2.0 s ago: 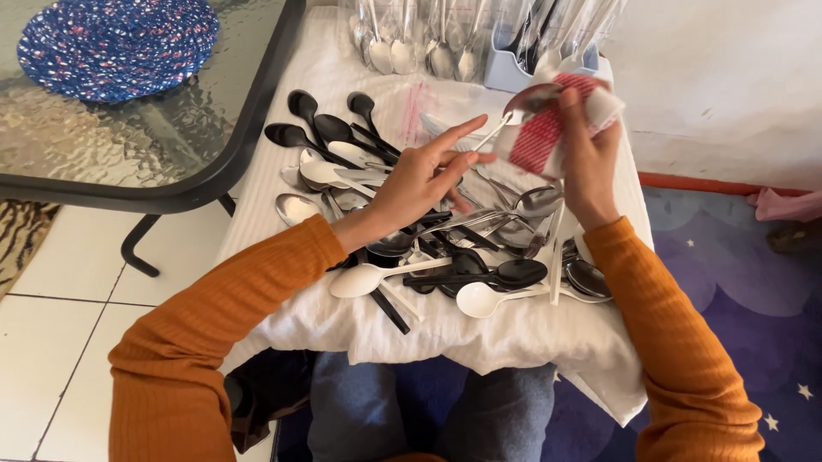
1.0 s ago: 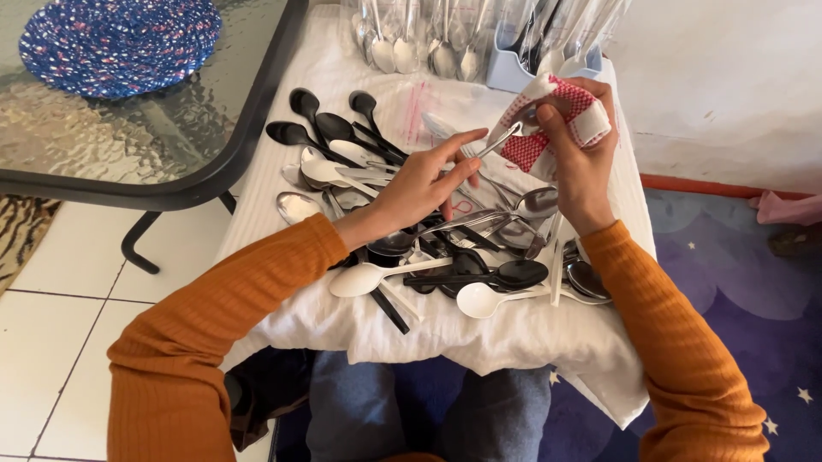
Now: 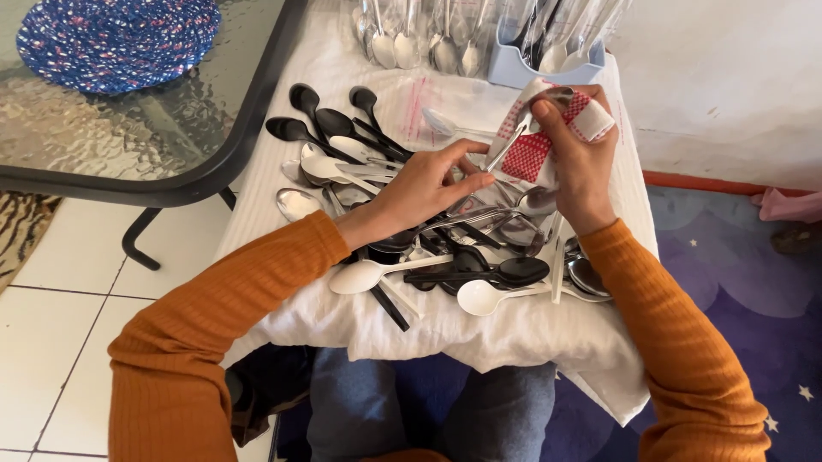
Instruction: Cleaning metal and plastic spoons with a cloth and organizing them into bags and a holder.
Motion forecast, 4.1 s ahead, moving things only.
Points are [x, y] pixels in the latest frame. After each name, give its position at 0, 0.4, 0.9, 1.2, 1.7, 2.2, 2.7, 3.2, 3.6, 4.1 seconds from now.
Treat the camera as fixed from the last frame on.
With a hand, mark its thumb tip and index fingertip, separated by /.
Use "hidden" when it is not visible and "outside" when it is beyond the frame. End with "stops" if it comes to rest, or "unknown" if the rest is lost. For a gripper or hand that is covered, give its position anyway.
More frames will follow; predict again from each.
metal spoon: [516, 133] [519, 131] [492, 99] [503, 124] stops
red and white checkered cloth: [547, 131] [556, 134] [546, 131] [561, 123] [543, 137] [546, 138] [557, 129] [567, 124] stops
left hand: [490, 182]/[492, 155] [485, 179]/[503, 171] [463, 155]/[480, 119] [476, 176]/[493, 139] [474, 179]/[492, 138] [476, 180]/[494, 137] stops
right hand: [537, 105]/[557, 100] [538, 105]/[562, 99] [531, 116]/[555, 100] [558, 95]/[588, 94] [534, 112]/[555, 99] [536, 112]/[560, 96] [552, 101]/[577, 91] [573, 89]/[598, 87] [563, 96]/[590, 85] [566, 94]/[593, 88]

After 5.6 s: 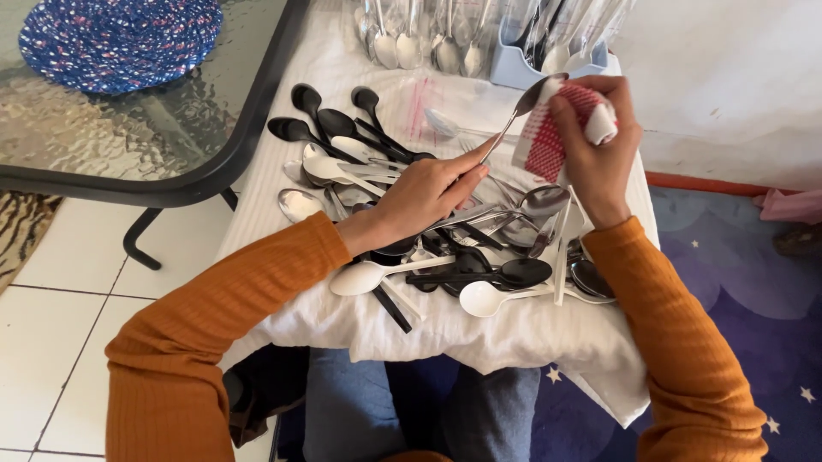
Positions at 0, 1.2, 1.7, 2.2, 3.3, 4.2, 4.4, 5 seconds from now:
metal spoon: [507, 126] [511, 127] [510, 127] [506, 103] [511, 120] stops
red and white checkered cloth: [559, 126] [557, 130] [550, 133] [500, 173] [563, 122] [573, 117] [564, 126] [578, 118]
left hand: [480, 177]/[497, 139] [481, 180]/[496, 143] [480, 178]/[494, 146] [470, 140]/[496, 114] [483, 174]/[497, 129] [485, 185]/[503, 128] stops
right hand: [553, 101]/[573, 90] [552, 104]/[574, 90] [543, 110]/[559, 93] [481, 164]/[487, 140] [557, 98]/[580, 87] [563, 95]/[587, 87] [545, 112]/[567, 95] [568, 98]/[588, 85]

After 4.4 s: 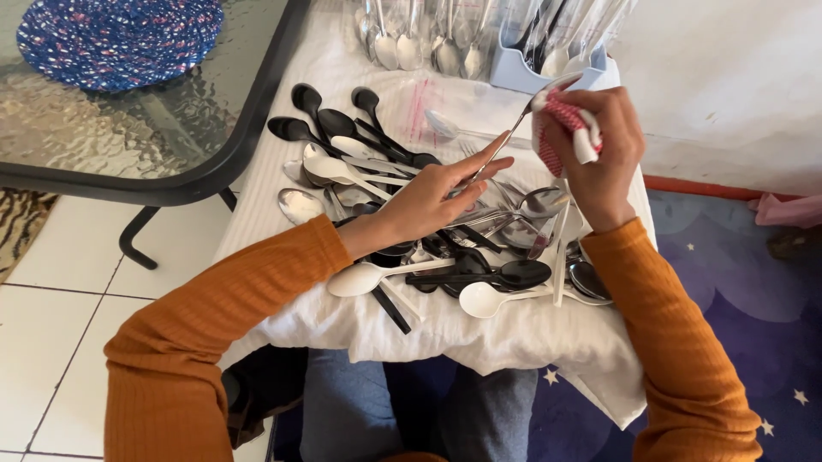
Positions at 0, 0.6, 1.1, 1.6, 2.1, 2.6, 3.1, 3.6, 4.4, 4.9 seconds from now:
red and white checkered cloth: [565, 128] [579, 120] [565, 128] [561, 127] [576, 118] [580, 116] [578, 120] [567, 126] [569, 125] [550, 138]
right hand: [546, 114]/[569, 98] [570, 100]/[590, 88] [547, 113]/[567, 97] [533, 118]/[562, 98] [563, 108]/[585, 88] [567, 94]/[594, 87] [563, 100]/[589, 90] [553, 118]/[570, 98] [559, 115]/[575, 98] [533, 127]/[552, 106]

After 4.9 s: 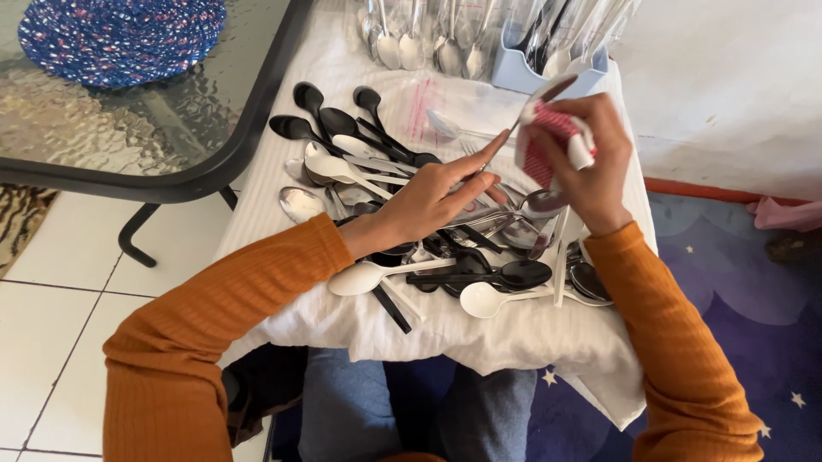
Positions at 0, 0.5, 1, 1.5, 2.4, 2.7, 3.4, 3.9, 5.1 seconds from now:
metal spoon: [514, 127] [519, 126] [515, 124] [526, 132] [515, 147] [504, 132] [501, 138] [502, 136] [507, 134]
red and white checkered cloth: [552, 139] [575, 123] [588, 117] [566, 131] [559, 140] [556, 141] [544, 144] stops
left hand: [487, 181]/[509, 136] [493, 184]/[509, 135] [488, 174]/[504, 130] [485, 171]/[505, 143] [491, 190]/[518, 163] [480, 175]/[496, 136] [482, 177]/[500, 135] stops
right hand: [535, 128]/[555, 107] [564, 102]/[587, 94] [583, 94]/[607, 83] [577, 95]/[577, 96] [548, 109]/[557, 107] [540, 117]/[559, 105] [532, 125]/[546, 112] [530, 126]/[545, 111] [540, 120]/[557, 106]

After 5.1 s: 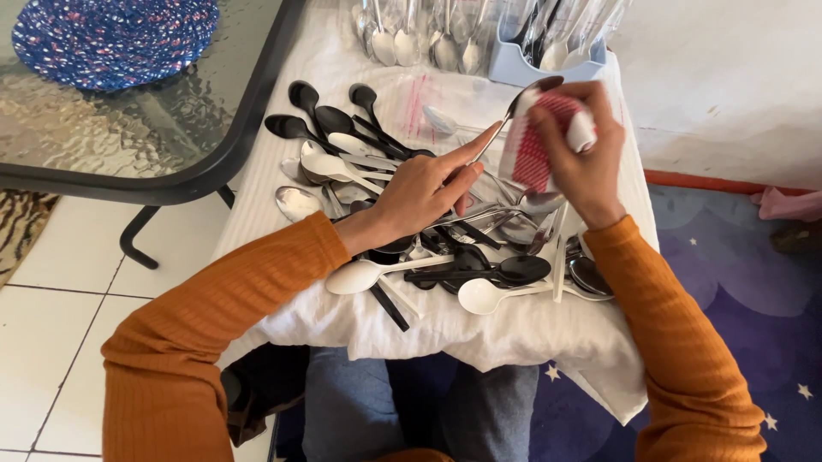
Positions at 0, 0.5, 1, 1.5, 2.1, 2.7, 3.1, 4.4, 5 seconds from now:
metal spoon: [501, 127] [500, 127] [502, 125] [501, 128] [500, 125] [503, 126] [504, 123] [503, 126] [494, 106]
red and white checkered cloth: [542, 135] [553, 129] [549, 132] [540, 138] [554, 126] [538, 139] [547, 132] [542, 135] [501, 165]
left hand: [478, 170]/[496, 126] [479, 170]/[497, 125] [479, 170]/[496, 125] [479, 170]/[497, 126] [479, 171]/[497, 124] [477, 171]/[502, 129] [478, 171]/[501, 126] [481, 166]/[500, 124] [475, 145]/[491, 106]
right hand: [535, 112]/[551, 98] [550, 99]/[571, 90] [542, 107]/[561, 93] [528, 115]/[552, 100] [553, 98]/[577, 88] [526, 112]/[550, 94] [537, 105]/[560, 89] [531, 109]/[556, 92] [479, 155]/[493, 130]

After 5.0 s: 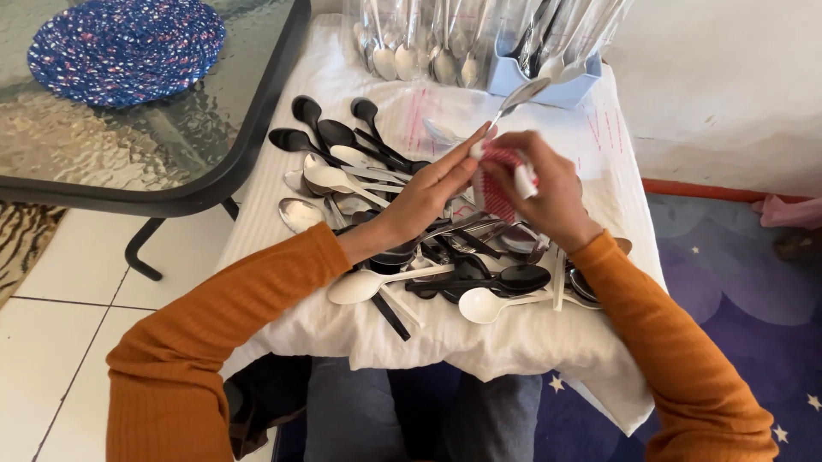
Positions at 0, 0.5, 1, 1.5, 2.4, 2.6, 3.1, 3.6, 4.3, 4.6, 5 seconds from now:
red and white checkered cloth: [501, 177] [523, 153] [542, 135] [551, 133] [550, 121] [533, 130] [535, 134] [544, 133] [528, 144] [540, 133] [546, 132]
right hand: [479, 167]/[493, 143] [507, 135]/[525, 113] [534, 113]/[554, 94] [546, 107]/[564, 98] [532, 97]/[558, 87] [515, 113]/[534, 95] [519, 122]/[536, 103] [522, 117]/[546, 97] [511, 128]/[531, 114] [530, 114]/[552, 102] [537, 115]/[556, 100]

